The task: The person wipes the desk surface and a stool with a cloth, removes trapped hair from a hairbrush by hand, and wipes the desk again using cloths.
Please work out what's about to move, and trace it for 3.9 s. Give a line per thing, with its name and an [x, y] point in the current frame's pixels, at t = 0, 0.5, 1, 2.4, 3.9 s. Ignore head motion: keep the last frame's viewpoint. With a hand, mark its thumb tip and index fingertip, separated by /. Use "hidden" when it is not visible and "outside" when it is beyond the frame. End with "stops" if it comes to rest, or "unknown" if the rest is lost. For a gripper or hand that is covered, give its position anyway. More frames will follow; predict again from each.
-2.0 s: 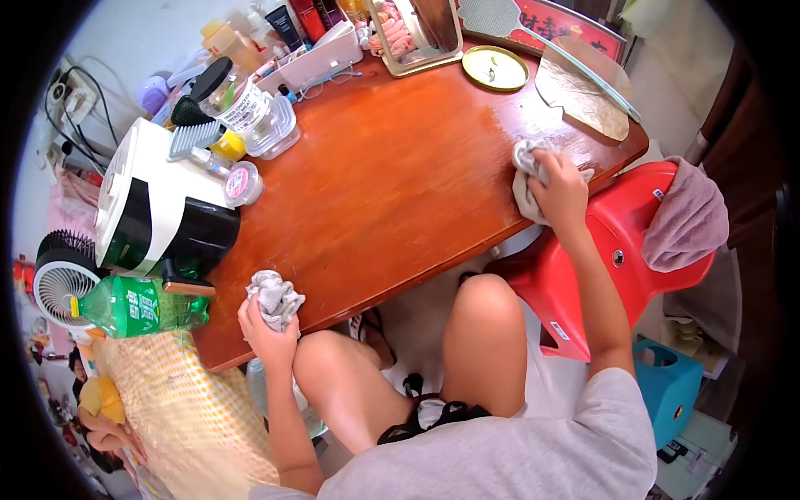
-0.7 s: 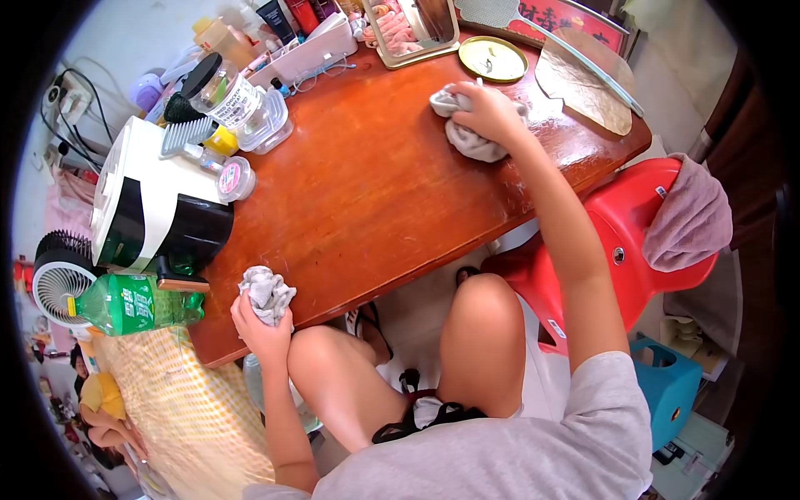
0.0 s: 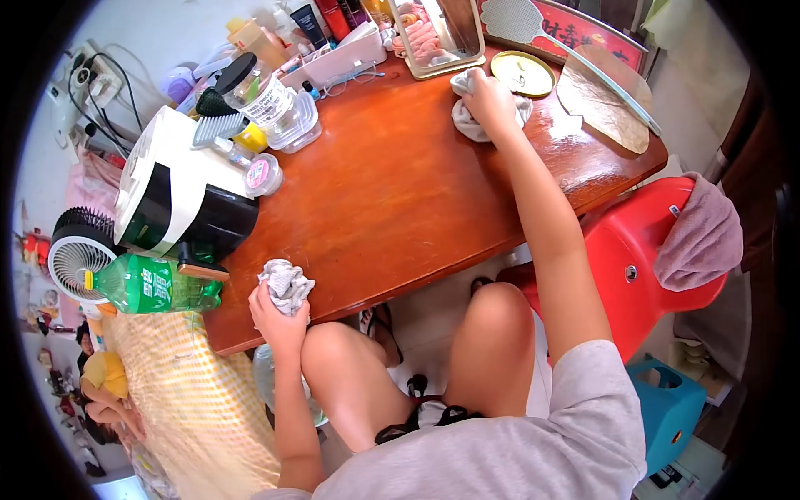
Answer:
light grey crumpled cloth: [286, 285] [286, 284] [278, 256] [259, 301] [425, 244]
light grey crumpled cloth: [481, 110] [448, 164] [324, 198] [547, 166] [547, 162]
left hand: [299, 300]/[265, 279] [300, 298]/[266, 277] [290, 274]/[257, 251] [279, 319]/[254, 297] [435, 279]/[444, 244]
right hand: [466, 91]/[475, 80] [437, 164]/[436, 134] [313, 192]/[309, 183] [545, 154]/[558, 132] [547, 151]/[563, 131]

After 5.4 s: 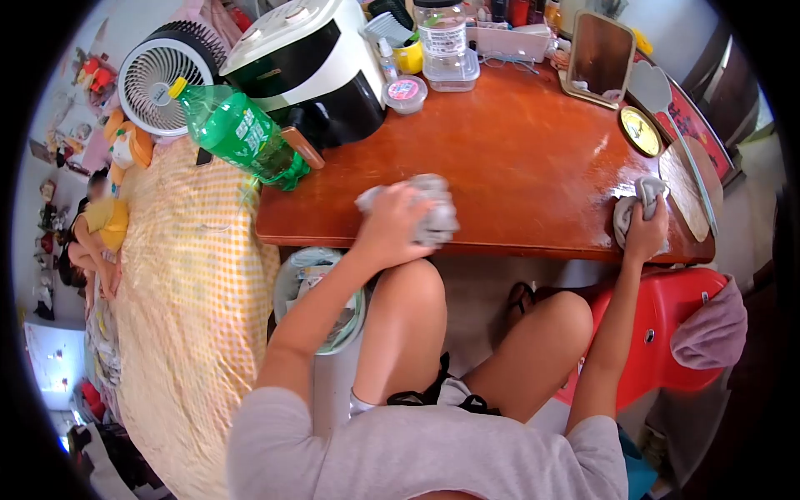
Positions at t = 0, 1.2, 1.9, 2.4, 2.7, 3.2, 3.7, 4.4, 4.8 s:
light grey crumpled cloth: [422, 209] [357, 194] stops
light grey crumpled cloth: [638, 211] [558, 227] [434, 217] [661, 223] [636, 188] [627, 153] [598, 180] [528, 99] [500, 83]
left hand: [425, 244]/[430, 204] [368, 212]/[339, 182] stops
right hand: [641, 203]/[659, 194] [553, 233]/[559, 223] [404, 220]/[402, 201] [657, 216]/[669, 205] [629, 175]/[636, 162] [619, 134]/[624, 135] [591, 174]/[592, 151] [515, 97]/[515, 90] [485, 70]/[485, 65]

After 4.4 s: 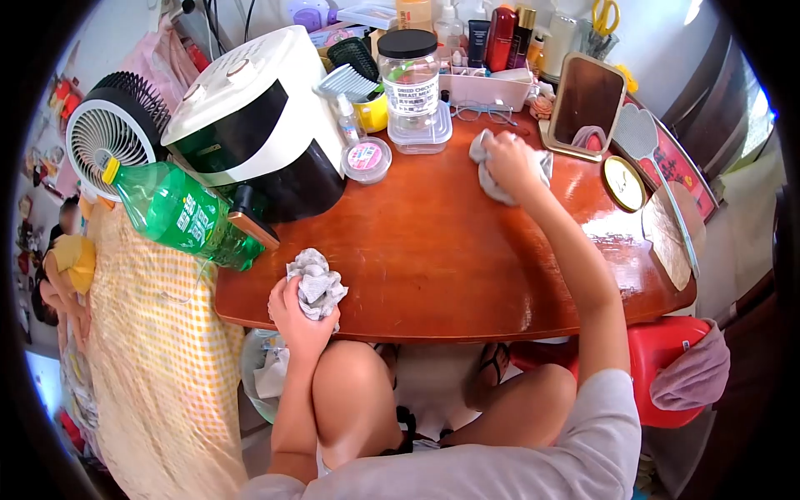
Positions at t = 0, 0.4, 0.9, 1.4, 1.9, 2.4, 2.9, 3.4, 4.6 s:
light grey crumpled cloth: [316, 282] [318, 281] [319, 280] [446, 231] [457, 189] [495, 196] stops
light grey crumpled cloth: [508, 167] [478, 147] [439, 178] [554, 187] stops
dark green paddle hairbrush: [354, 56] [354, 56] [354, 56] [354, 56] [351, 55] [394, 34] [456, 249] [432, 241] [429, 224]
left hand: [325, 304]/[294, 275] [329, 303]/[300, 275] [331, 303]/[301, 274] [456, 258]/[448, 211] [528, 200]/[526, 173] [384, 194]/[322, 156] [430, 274]/[423, 276] [415, 281]/[411, 276] [410, 276]/[407, 269]
right hand: [491, 158]/[491, 149] [458, 125]/[458, 119] [411, 188]/[405, 177] [538, 147]/[551, 137] [353, 62]/[351, 39] outside [498, 244]/[468, 216] [434, 264]/[433, 253] [436, 247]/[452, 228]

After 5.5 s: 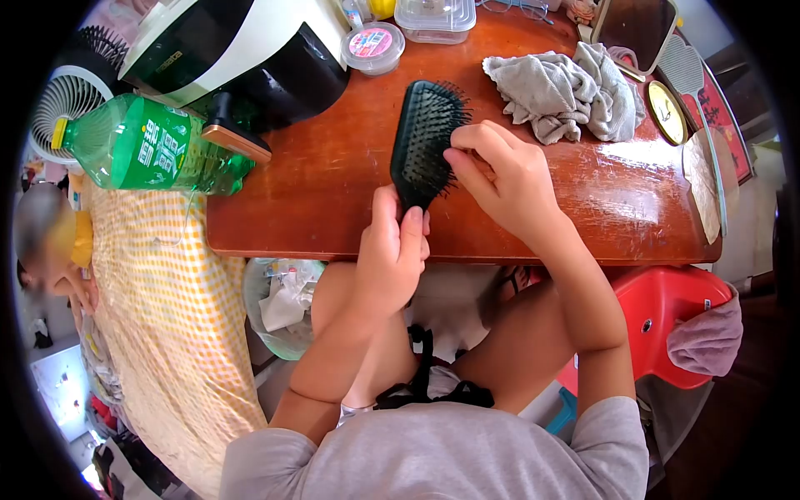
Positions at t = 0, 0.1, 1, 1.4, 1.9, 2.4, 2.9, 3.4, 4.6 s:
dark green paddle hairbrush: [426, 141] [424, 141] [412, 137] [422, 134] [423, 141] [454, 161] [456, 164] [465, 185] [473, 167]
left hand: [417, 208]/[416, 196] [417, 207]/[416, 197] [417, 208]/[410, 198] [419, 207]/[412, 189] [423, 210]/[417, 203] [424, 223]/[416, 199] [434, 232]/[435, 206] [441, 239]/[442, 220] [427, 243]/[443, 201]
right hand: [452, 153]/[459, 142] [451, 155]/[459, 142] [498, 120]/[481, 128] [449, 142]/[453, 171] [550, 91]/[538, 117] [494, 141]/[501, 126] [497, 162]/[502, 149] [487, 181]/[495, 167] [534, 136]/[499, 135]

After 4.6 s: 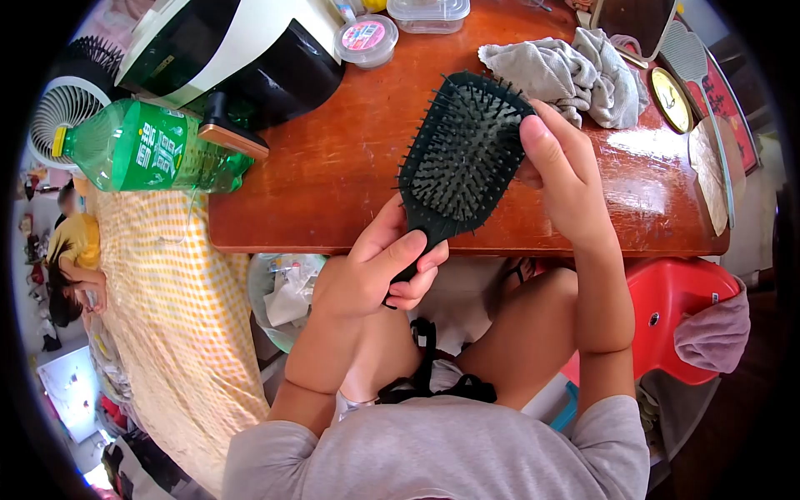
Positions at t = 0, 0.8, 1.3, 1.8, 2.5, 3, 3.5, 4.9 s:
dark green paddle hairbrush: [464, 155] [452, 144] [447, 140] [454, 148] [429, 131] [421, 132] [433, 140] [444, 142]
left hand: [418, 234]/[435, 192] [427, 222]/[430, 196] [424, 219]/[425, 205] [427, 225]/[425, 202] [426, 209]/[419, 199] [418, 207]/[411, 188] [422, 216]/[412, 197] [432, 209]/[429, 196]
right hand: [525, 120]/[490, 122] [493, 169]/[492, 160] [486, 165]/[490, 155] [492, 173]/[492, 154] [468, 145]/[476, 136] [477, 142]/[485, 132] [464, 152]/[467, 143] [566, 95]/[536, 125]

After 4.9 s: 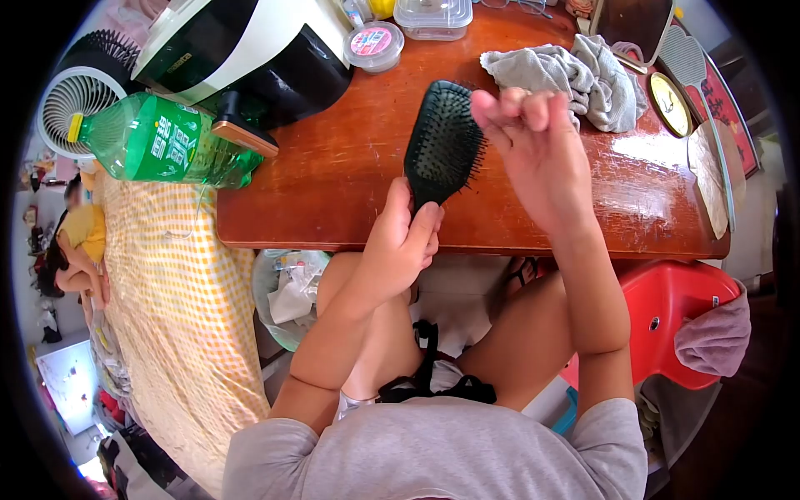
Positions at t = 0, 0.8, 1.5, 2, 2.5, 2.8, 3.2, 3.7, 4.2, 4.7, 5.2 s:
dark green paddle hairbrush: [445, 142] [436, 137] [481, 159] [472, 157] [462, 152] [449, 145] [465, 152] [447, 140] [456, 143] [453, 142] [472, 155]
left hand: [434, 205]/[430, 193] [423, 203]/[417, 188] [439, 236]/[454, 199] [428, 235]/[448, 201] [432, 229]/[438, 201] [431, 227]/[432, 204] [440, 233]/[436, 182] [433, 222]/[428, 186] [439, 224]/[434, 179] [435, 215]/[425, 203] [445, 221]/[433, 204]
right hand: [558, 95]/[529, 124] [462, 143]/[473, 142] [622, 112]/[601, 124] [517, 170]/[526, 152] [499, 175]/[508, 148] [494, 178]/[488, 144] [501, 167]/[495, 155] [565, 125]/[542, 131] [571, 119]/[554, 165] [568, 108]/[551, 146] [557, 116]/[545, 145]

